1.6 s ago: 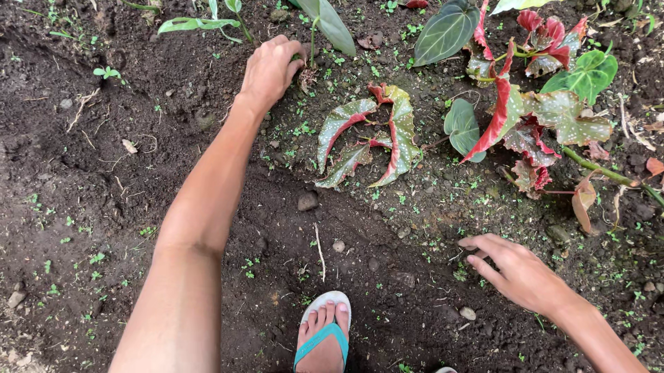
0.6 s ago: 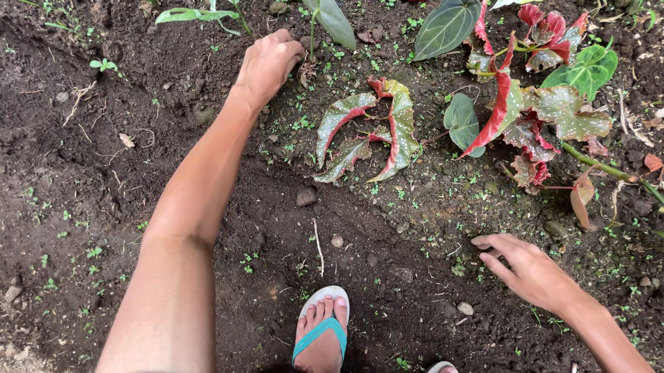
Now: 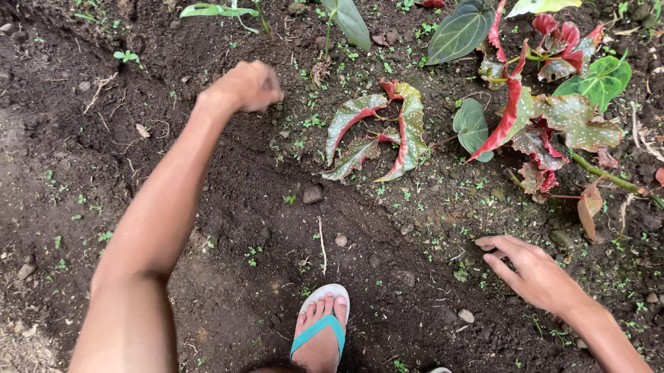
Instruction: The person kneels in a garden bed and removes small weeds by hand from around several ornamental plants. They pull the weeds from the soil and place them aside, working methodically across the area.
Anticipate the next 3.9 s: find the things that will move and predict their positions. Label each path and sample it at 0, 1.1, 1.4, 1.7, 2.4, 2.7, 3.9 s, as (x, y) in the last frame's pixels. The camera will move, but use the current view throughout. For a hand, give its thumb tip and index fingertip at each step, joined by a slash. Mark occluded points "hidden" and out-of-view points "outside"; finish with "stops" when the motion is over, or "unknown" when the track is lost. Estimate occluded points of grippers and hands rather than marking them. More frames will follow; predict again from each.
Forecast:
left hand: (280, 96)/(280, 93) (279, 101)/(280, 98) (301, 77)/(289, 71) (297, 74)/(293, 74) (307, 127)/(298, 117) (294, 145)/(290, 147) (319, 120)/(308, 110)
right hand: (485, 258)/(478, 241) (495, 262)/(488, 245) (491, 260)/(483, 239) (492, 243)/(489, 212) (485, 242)/(484, 202) (486, 240)/(486, 203) (488, 233)/(485, 205)

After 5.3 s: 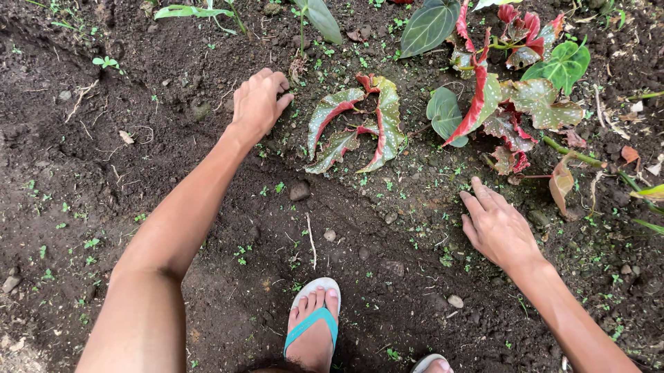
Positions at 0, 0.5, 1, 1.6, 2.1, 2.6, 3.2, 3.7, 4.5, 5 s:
left hand: (291, 97)/(284, 88) (277, 95)/(284, 94) (299, 88)/(294, 84) (312, 84)/(306, 86) (325, 65)/(327, 53) (318, 62)/(324, 42) (323, 56)/(327, 39) (339, 64)/(334, 48) (287, 97)/(266, 97) (307, 120)/(291, 75)

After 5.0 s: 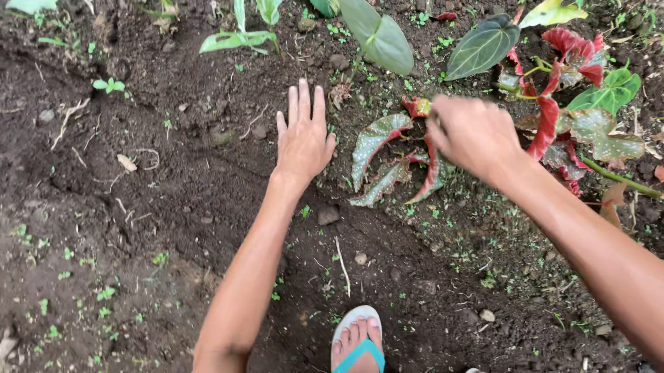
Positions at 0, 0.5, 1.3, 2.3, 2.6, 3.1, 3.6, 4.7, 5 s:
left hand: (331, 138)/(315, 91) (325, 123)/(317, 84) (312, 112)/(317, 83) (313, 119)/(316, 82) (315, 121)/(318, 82) (315, 124)/(315, 83) (315, 119)/(314, 81) (318, 127)/(316, 79) (320, 131)/(314, 83)
right hand: (430, 124)/(441, 121) (408, 92)/(411, 83) (362, 183)/(353, 161) (448, 30)/(455, 28) (452, 31)/(448, 25) (449, 34)/(449, 35) (437, 46)/(456, 35) (425, 18)/(430, 10) (423, 13)/(422, 1)

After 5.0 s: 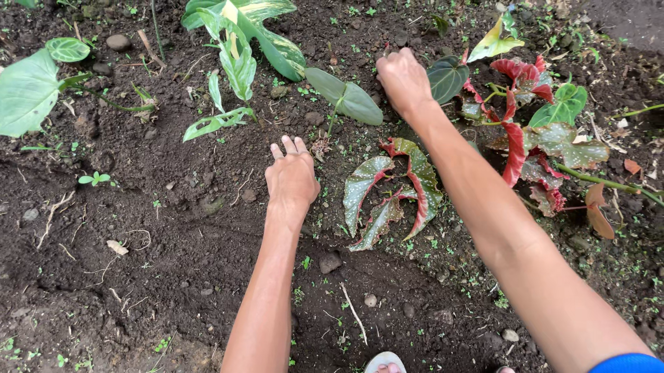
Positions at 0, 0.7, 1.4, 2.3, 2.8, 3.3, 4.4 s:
large green spotted begonia leaf: (425, 186) (425, 186) (425, 186) (425, 186) (425, 186) (425, 186) (391, 183)
left hand: (304, 182)/(292, 138) (295, 170)/(286, 136) (502, 274)/(506, 251) (455, 241)/(459, 225) (448, 212)/(437, 211) (428, 237)/(422, 235) (380, 186)/(371, 179)
right hand: (379, 66)/(376, 56) (429, 174)/(434, 171) (507, 264)/(510, 258) (545, 348)/(541, 324) (498, 236)/(500, 225) (467, 210)/(469, 207) (409, 204)/(412, 197)

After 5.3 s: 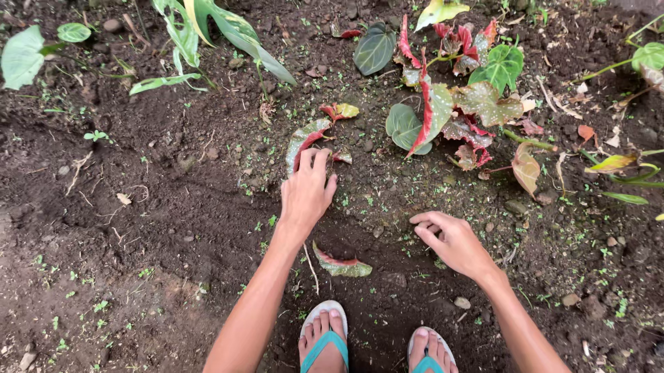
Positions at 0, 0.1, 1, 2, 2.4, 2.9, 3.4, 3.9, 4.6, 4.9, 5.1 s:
narrow ragged spotted begonia leaf: (338, 157) (337, 157) (338, 242) (333, 273) stops
small yellow-green and red begonia leaf: (341, 111) (341, 111) (341, 111) (341, 111) (341, 111) (342, 112) (349, 111) (354, 241) (344, 254) stops
left hand: (333, 178)/(325, 153) (332, 175)/(324, 152) (334, 239)/(344, 235) (319, 145)/(317, 123) (315, 138)/(314, 130) (330, 124)/(337, 97) (338, 116)/(335, 103) (348, 225)/(350, 209) (341, 168)/(341, 163) (342, 193)/(346, 193) (315, 135)/(316, 128)
right hand: (418, 230)/(414, 220) (417, 227)/(412, 220) (423, 226)/(417, 220) (421, 228)/(418, 219) (422, 228)/(419, 218) (423, 229)/(419, 219) (423, 227)/(419, 218) (422, 227)/(417, 220) (405, 205)/(417, 165) stops

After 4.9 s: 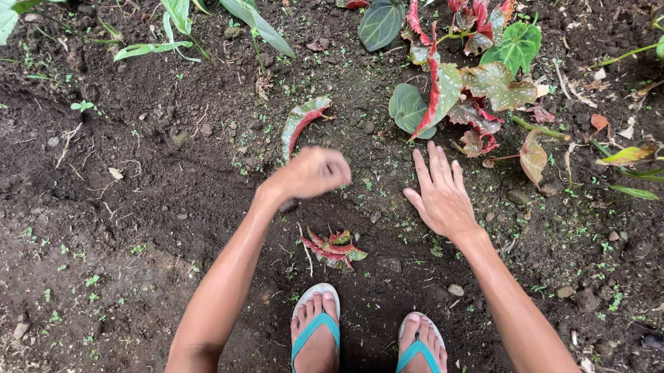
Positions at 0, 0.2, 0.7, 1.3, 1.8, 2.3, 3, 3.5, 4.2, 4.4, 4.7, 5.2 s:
left hand: (341, 175)/(345, 176) (315, 113)/(316, 106) (331, 127)/(337, 115) (356, 158)/(365, 147) (363, 155)/(368, 143) (353, 83)/(353, 60) (381, 28)/(373, 39) (385, 22)/(386, 17) (369, 20)/(381, 16) (362, 5)/outside (358, 104)/(369, 103) (344, 233)/(356, 225)
right hand: (405, 191)/(420, 150) (405, 190)/(419, 149) (406, 190)/(421, 150) (413, 146)/(421, 142) (386, 201)/(393, 200) (427, 202)/(438, 172) (448, 229)/(452, 202) (491, 263)/(494, 239) (503, 264)/(504, 243) (499, 261)/(500, 241) (483, 253)/(482, 233) (491, 215)/(497, 214)

